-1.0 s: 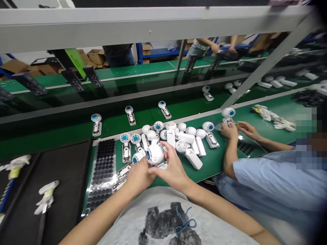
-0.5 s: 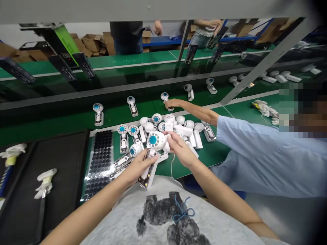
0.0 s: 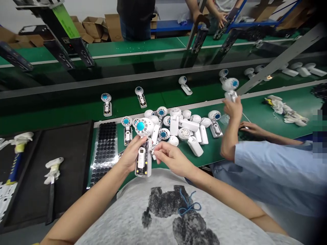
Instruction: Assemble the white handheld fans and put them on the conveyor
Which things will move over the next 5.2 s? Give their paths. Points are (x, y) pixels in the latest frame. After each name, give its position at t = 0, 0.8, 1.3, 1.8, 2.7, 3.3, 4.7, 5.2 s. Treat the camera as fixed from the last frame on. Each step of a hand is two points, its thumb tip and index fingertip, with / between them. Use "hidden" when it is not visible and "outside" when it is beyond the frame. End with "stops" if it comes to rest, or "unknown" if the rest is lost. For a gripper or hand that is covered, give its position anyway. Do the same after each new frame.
white handheld fan: (143, 146) (140, 146) (87, 102) (98, 101) stops
white handheld fan: (132, 148) (132, 148) (132, 148) (132, 148) (138, 145) (145, 154) (78, 101) (83, 104)
left hand: (148, 137)/(149, 135) (148, 138)/(147, 136) (96, 99)/(94, 103) unknown
right hand: (155, 152)/(155, 154) (147, 153)/(150, 157) (166, 133)/(168, 139) (165, 131)/(166, 138) (159, 152)/(161, 160) (155, 160)/(158, 167) (158, 138)/(161, 147) (160, 143)/(162, 150)

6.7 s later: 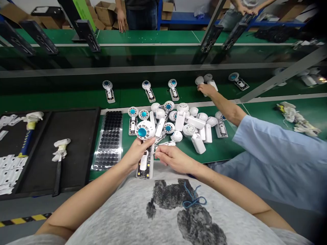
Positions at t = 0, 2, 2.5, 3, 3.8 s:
white handheld fan: (145, 148) (84, 89) (97, 86) stops
white handheld fan: (133, 120) (133, 120) (132, 119) (139, 123) (156, 145)
left hand: (157, 138)/(157, 140) (89, 89)/(86, 94) (138, 119)/(131, 112) (146, 117)/(143, 115) (166, 135)/(155, 127)
right hand: (156, 154)/(161, 161) (166, 123)/(166, 134) (175, 134)/(173, 141) (178, 144)/(177, 150) (164, 152)/(167, 158)

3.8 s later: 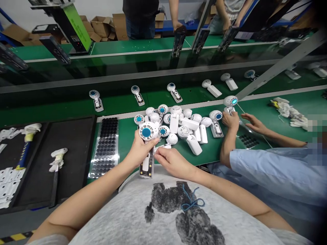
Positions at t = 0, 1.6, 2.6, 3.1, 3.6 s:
white handheld fan: (148, 149) (117, 100) stops
white handheld fan: (139, 122) (139, 122) (138, 130) (150, 141) (150, 146)
left hand: (157, 139)/(147, 131) (105, 102)/(100, 101) (141, 121)/(144, 126) (158, 133)/(157, 131) (159, 138)/(157, 135)
right hand: (156, 156)/(159, 162) (151, 133)/(152, 140) (166, 146)/(164, 153) (161, 148)/(162, 157) (159, 152)/(161, 159)

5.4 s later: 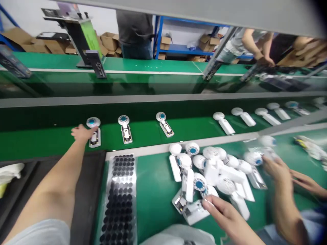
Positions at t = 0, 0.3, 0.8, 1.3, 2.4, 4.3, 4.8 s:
white handheld fan: (94, 132) (107, 132) stops
white handheld fan: (188, 176) (188, 176) (190, 176) (265, 242) outside (116, 135) (116, 135)
left hand: (96, 125)/(89, 125) (167, 166)/(161, 163) (192, 176)/(185, 170) outside (234, 237)/(217, 215) (138, 143)/(136, 145) (192, 201)/(187, 184)
right hand: (201, 199)/(208, 213) (226, 212)/(225, 223) (267, 235)/(260, 241) outside/(241, 202) outside (222, 205)/(218, 212) (258, 234)/(249, 235)

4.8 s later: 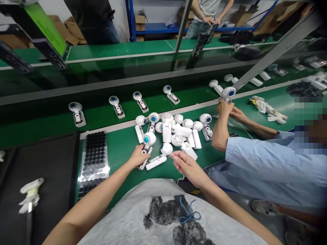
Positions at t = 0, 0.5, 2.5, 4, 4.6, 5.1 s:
white handheld fan: (146, 149) (139, 155) (64, 110) (113, 107) stops
white handheld fan: (159, 158) (159, 158) (159, 158) (134, 166) (116, 187) (92, 169)
left hand: (149, 154)/(148, 145) (145, 149)/(143, 145) (74, 111)/(68, 109) (135, 148)/(136, 155) (133, 164)/(133, 160) (118, 153)/(122, 155)
right hand: (172, 156)/(171, 159) (154, 166)/(154, 169) (149, 145)/(154, 152) (151, 167)/(151, 170) (132, 185)/(136, 189) (117, 172)/(120, 174)

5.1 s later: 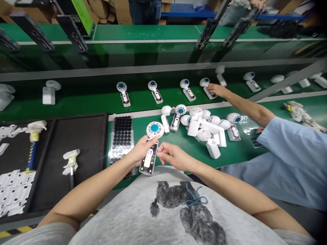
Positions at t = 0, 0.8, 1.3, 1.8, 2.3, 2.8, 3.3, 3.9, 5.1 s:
white handheld fan: (151, 148) (104, 91) (124, 91) stops
white handheld fan: (166, 118) (166, 118) (166, 118) (172, 130) (180, 144) (172, 145) (157, 137) (141, 130) (124, 95)
white handheld fan: (50, 92) (50, 92) (50, 92) (50, 92) (50, 92) (50, 92) (50, 92) (50, 92) (101, 81)
left hand: (160, 138)/(159, 140) (104, 88)/(101, 92) (169, 118)/(163, 116) (178, 123)/(174, 126) (189, 136)/(183, 137) (182, 140)/(176, 137) (163, 131)/(161, 129) (143, 124)/(145, 121) (108, 88)/(102, 82)
right hand: (157, 155)/(160, 157) (166, 135)/(169, 142) (184, 147)/(185, 152) (198, 146)/(196, 149) (192, 152)/(193, 155) (183, 153)/(185, 157) (165, 141)/(167, 143) (147, 132)/(148, 135) unknown

